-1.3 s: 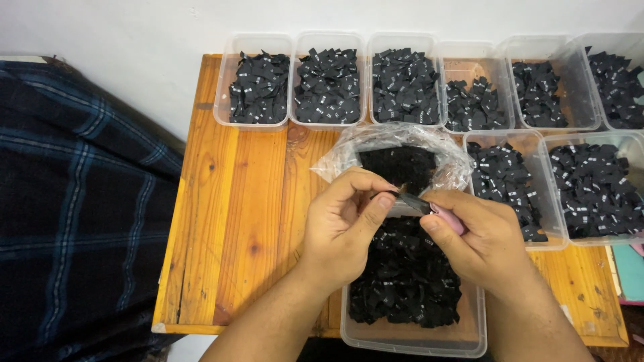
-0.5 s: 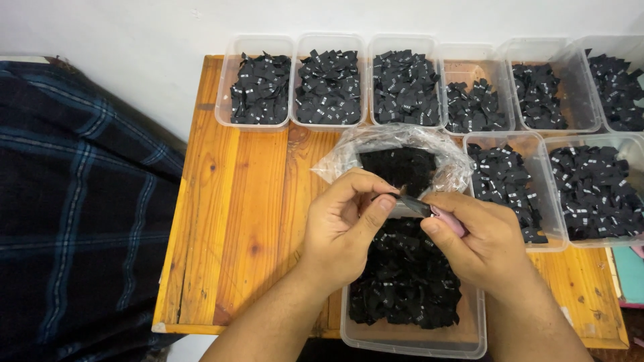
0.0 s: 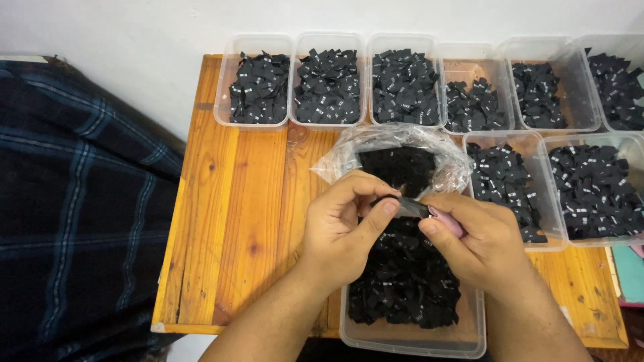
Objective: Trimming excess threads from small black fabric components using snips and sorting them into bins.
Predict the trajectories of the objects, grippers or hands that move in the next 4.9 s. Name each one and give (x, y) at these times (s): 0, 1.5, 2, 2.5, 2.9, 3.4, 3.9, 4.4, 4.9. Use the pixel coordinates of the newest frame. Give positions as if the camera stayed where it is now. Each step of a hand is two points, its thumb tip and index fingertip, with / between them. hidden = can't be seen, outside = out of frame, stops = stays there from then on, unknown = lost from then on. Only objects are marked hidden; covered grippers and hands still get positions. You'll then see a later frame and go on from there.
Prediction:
pink-handled thread snips: (434, 212) (437, 208) (436, 209) (437, 208) (438, 203) (439, 217) (437, 213) (459, 211) (517, 188)
small black fabric label: (390, 199) (393, 194) (393, 196) (393, 196) (393, 192) (401, 197) (399, 200) (417, 210) (462, 189)
left hand: (398, 201)/(398, 194) (393, 199)/(398, 189) (394, 200)/(400, 192) (394, 200)/(400, 192) (392, 198)/(398, 186) (403, 206)/(411, 188) (399, 209)/(410, 180) (414, 221)/(410, 174) (402, 211)/(400, 212)
right hand: (421, 218)/(421, 205) (431, 215)/(429, 199) (430, 217)/(424, 202) (432, 214)/(423, 201) (433, 212)/(430, 195) (430, 230)/(420, 191) (427, 222)/(427, 162) (429, 221)/(434, 195) (477, 186)/(482, 196)

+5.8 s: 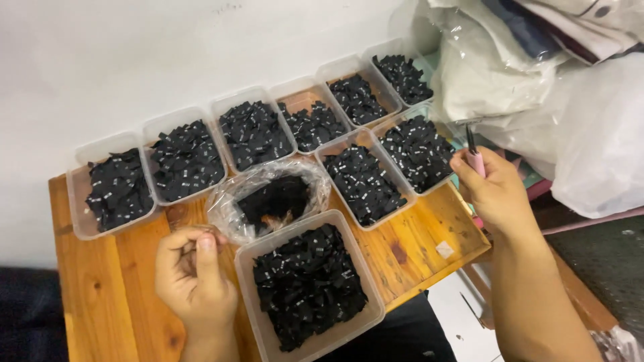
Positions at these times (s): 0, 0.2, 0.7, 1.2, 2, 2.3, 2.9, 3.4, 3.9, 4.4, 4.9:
pink-handled thread snips: (475, 158) (453, 122) (421, 85) (376, 172) (373, 183) (366, 186) (367, 189) (360, 198) (320, 224) (310, 194) (321, 186)
small black fabric label: hidden hidden hidden hidden hidden hidden hidden (291, 260) (295, 256) (282, 221) (279, 209)
left hand: (203, 236)/(207, 235) (219, 231)/(219, 231) (235, 234)/(236, 237) (281, 275)/(289, 263) (268, 271)/(276, 279) (271, 275)/(277, 280) (285, 265)/(285, 261) (294, 268)/(291, 273) (286, 267)/(291, 283) (277, 241)/(280, 216) (265, 216)/(268, 213)
right hand: (453, 160)/(458, 170) (437, 126)/(445, 139) (419, 86)/(421, 101) (358, 172)/(345, 164) (351, 176)/(346, 159) (345, 179)/(340, 163) (345, 184)/(339, 169) (334, 204)/(326, 201) (303, 244)/(312, 247) (291, 210)/(303, 221) (299, 196)/(304, 207)

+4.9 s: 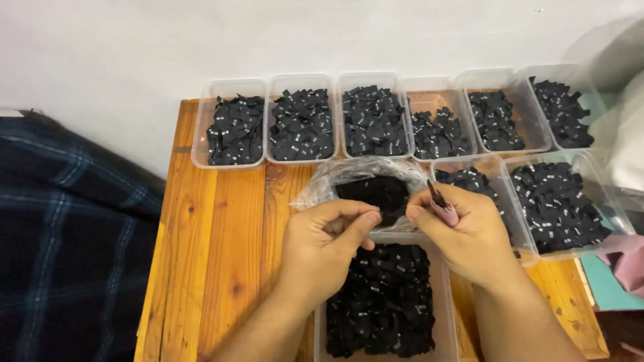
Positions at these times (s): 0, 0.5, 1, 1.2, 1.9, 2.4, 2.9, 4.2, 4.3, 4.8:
pink-handled thread snips: (443, 207) (427, 218) (431, 220) (431, 219) (401, 221) (397, 224) stops
small black fabric label: (388, 214) (387, 218) (386, 219) (386, 220) (356, 207) (361, 212) (363, 215) stops
left hand: (376, 217)/(378, 214) (380, 224)/(384, 218) (380, 226)/(382, 220) (376, 224)/(379, 221) (353, 213)/(357, 207) (359, 219)/(360, 211) (363, 222)/(365, 214) (364, 223)/(366, 220) stops
right hand: (412, 208)/(414, 222) (397, 217)/(396, 228) (395, 219)/(393, 220) (396, 218)/(396, 223) (404, 228)/(389, 226) (397, 234)/(389, 229) (398, 233)/(392, 234) (398, 238)/(400, 245) (398, 239)/(399, 245) (399, 237)/(405, 248)

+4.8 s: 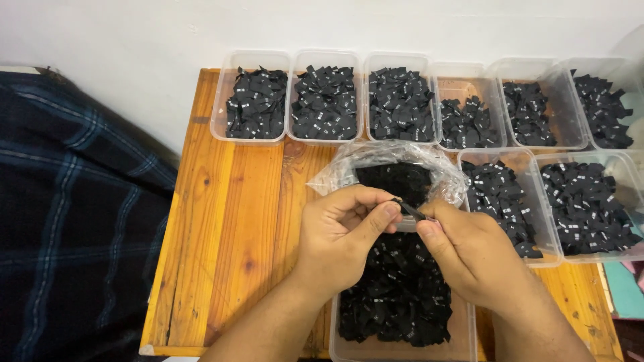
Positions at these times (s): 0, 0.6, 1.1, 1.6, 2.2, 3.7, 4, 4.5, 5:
pink-handled thread snips: (422, 215) (423, 216) (422, 216) (422, 215) (421, 215) (425, 216) (423, 216) (421, 215) (440, 206)
left hand: (396, 209)/(397, 207) (396, 211)/(398, 203) (398, 211)/(399, 204) (399, 212)/(402, 204) (398, 211)/(400, 206) (394, 206)/(397, 200) (396, 207)/(402, 202) (398, 208)/(405, 203) (389, 206)/(396, 189)
right hand: (425, 226)/(428, 238) (429, 224)/(421, 232) (426, 225)/(422, 232) (427, 224)/(420, 231) (424, 225)/(422, 233) (432, 226)/(432, 242) (427, 226)/(432, 241) (426, 225)/(428, 239) (443, 213)/(426, 209)

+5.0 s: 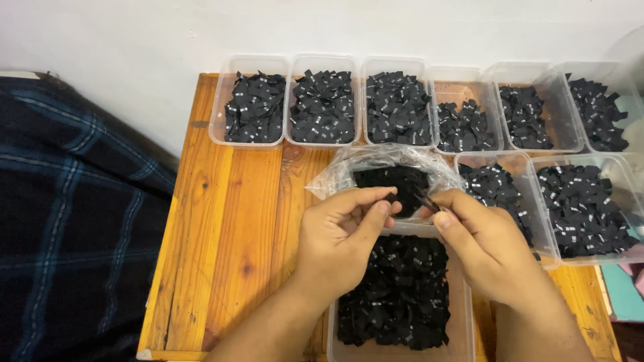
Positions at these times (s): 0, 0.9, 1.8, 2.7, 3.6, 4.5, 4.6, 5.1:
pink-handled thread snips: (438, 208) (454, 227) (459, 228) (471, 224) (472, 221) (420, 223) stops
small black fabric label: (391, 198) (405, 224) (417, 228) (421, 228) (418, 220) (393, 208) (394, 209) (399, 212)
left hand: (386, 208)/(394, 192) (410, 231)/(413, 185) (411, 234)/(410, 185) (414, 234)/(417, 200) (414, 226)/(417, 219) (389, 211)/(389, 206) (389, 211)/(394, 206) (391, 214)/(398, 207)
right hand: (441, 215)/(424, 211) (422, 229)/(420, 224) (424, 233)/(425, 230) (430, 225)/(429, 224) (430, 220)/(427, 217) (424, 232)/(405, 222) stops

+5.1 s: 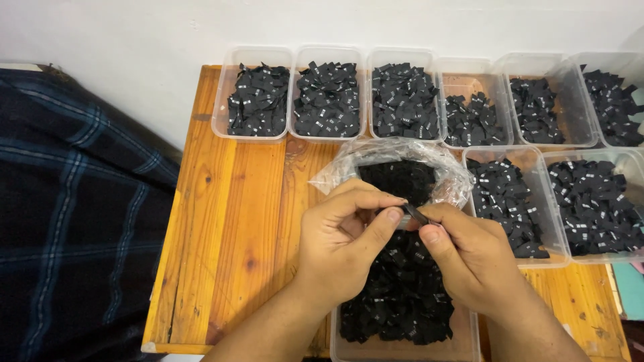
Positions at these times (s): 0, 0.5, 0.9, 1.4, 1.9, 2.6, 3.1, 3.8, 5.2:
pink-handled thread snips: (426, 220) (425, 219) (469, 216) (492, 217) (537, 202) (547, 206) (488, 228) (458, 265) (438, 232)
small black fabric label: (404, 208) (405, 208) (410, 210) (434, 216) hidden hidden hidden hidden hidden
small black fabric label: hidden hidden hidden hidden hidden hidden (409, 217) (419, 264) (390, 207)
left hand: (396, 210)/(403, 204) (397, 210)/(402, 205) (401, 214)/(415, 197) (419, 228)/(426, 201) (412, 272)/(418, 270) (410, 278)/(410, 281) (404, 224)/(406, 212) (410, 261)/(415, 261) (389, 212)/(392, 206)
right hand: (429, 229)/(411, 221) (428, 228)/(415, 228) (443, 223)/(434, 208) (452, 218)/(452, 213) (513, 208)/(506, 202) (508, 190)/(500, 159) (449, 222)/(438, 196) (424, 285)/(425, 274) (436, 244)/(417, 219)

